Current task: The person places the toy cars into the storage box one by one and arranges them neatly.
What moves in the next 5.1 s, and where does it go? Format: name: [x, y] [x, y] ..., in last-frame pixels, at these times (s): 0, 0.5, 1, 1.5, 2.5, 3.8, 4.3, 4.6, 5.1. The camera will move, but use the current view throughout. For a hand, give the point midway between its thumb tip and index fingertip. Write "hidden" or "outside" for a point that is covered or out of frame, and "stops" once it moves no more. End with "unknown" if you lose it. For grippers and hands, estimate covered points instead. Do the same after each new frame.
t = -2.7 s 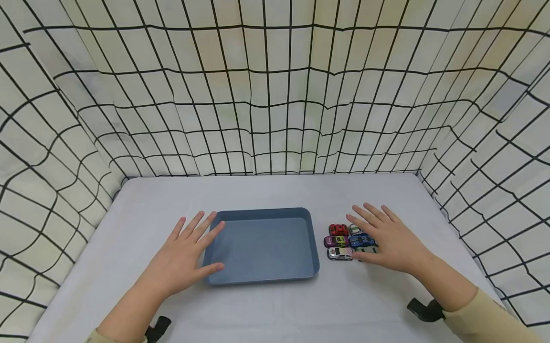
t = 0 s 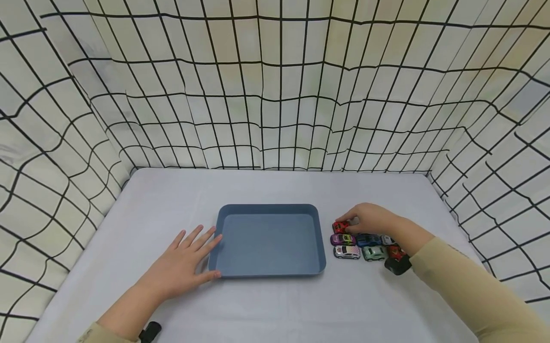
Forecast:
red toy car: [341, 227] [342, 225] [342, 221] [337, 217] [275, 228] [245, 258] [238, 260] stops
right hand: [331, 226] [330, 224] [330, 219] [324, 214] [263, 226] [230, 256] [225, 258] [224, 256] [226, 251]

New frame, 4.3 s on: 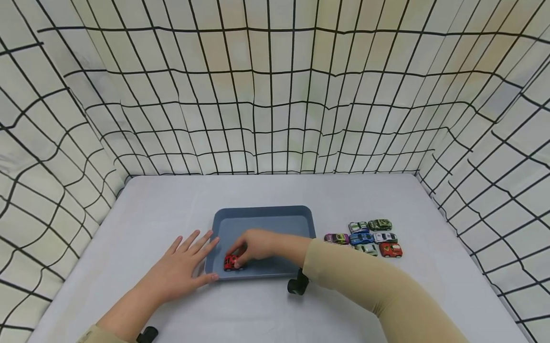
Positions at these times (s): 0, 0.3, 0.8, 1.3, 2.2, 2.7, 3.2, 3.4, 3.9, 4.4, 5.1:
purple and yellow-green toy car: [337, 238] [337, 238] [337, 238] [337, 238] [337, 238] [337, 238] [337, 238] [336, 239] [336, 238] [336, 230] [328, 221]
right hand: [221, 261] [220, 259] [222, 254] [240, 241] [320, 229] [328, 232] [325, 237] [324, 237] [323, 237] [324, 229] [316, 221]

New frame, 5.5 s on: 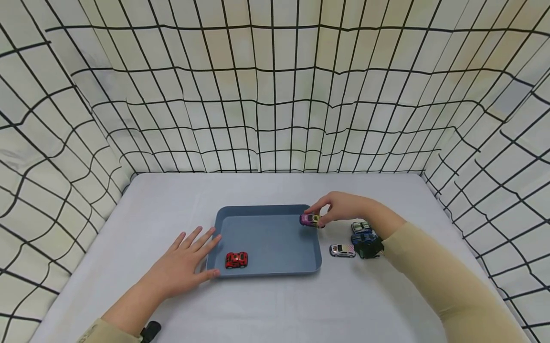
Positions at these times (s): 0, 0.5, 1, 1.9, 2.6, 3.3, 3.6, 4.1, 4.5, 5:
purple and yellow-green toy car: [312, 220] [282, 225] [255, 232] [237, 238] stops
right hand: [300, 220] [270, 223] [243, 231] [225, 237] [223, 233] [254, 222] [280, 225] [318, 237] [325, 242] [328, 250]

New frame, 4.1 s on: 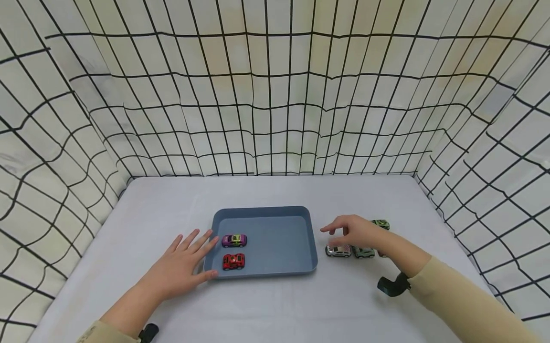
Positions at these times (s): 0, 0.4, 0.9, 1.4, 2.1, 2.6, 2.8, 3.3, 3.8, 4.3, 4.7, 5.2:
white and pink toy car: [339, 251] [339, 251] [337, 250] [337, 250] [336, 240] [328, 225] [322, 222] [289, 220] [256, 221] [244, 224] [239, 226] [235, 226]
right hand: [314, 238] [321, 242] [324, 250] [324, 250] [321, 240] [314, 226] [307, 224] [275, 220] [243, 220] [230, 223] [227, 226] [223, 226]

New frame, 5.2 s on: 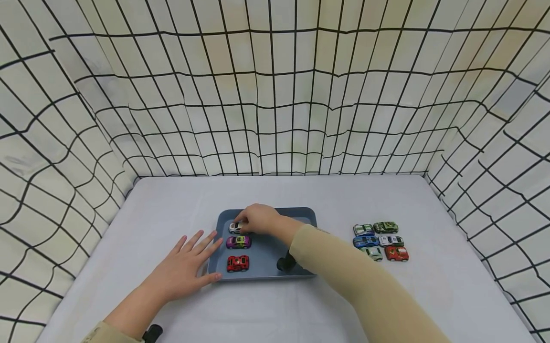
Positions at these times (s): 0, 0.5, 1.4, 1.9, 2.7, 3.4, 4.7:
right hand: [227, 227] [227, 223] [264, 214] [307, 217] [346, 222] stops

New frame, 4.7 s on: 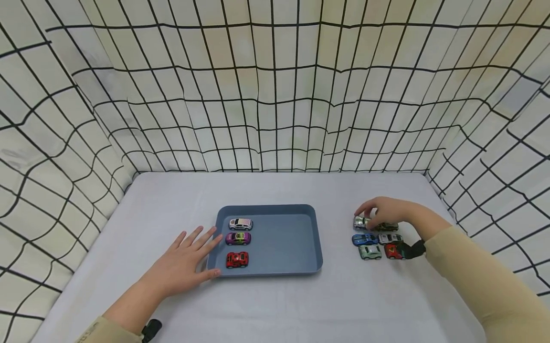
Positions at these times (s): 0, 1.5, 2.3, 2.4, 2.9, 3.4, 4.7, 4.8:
white toy car with green stripes: [363, 222] [308, 230] [274, 249] [271, 251] [269, 256] stops
right hand: [348, 221] [294, 229] [259, 248] [257, 250] [255, 255] [253, 254] [304, 229] [318, 229]

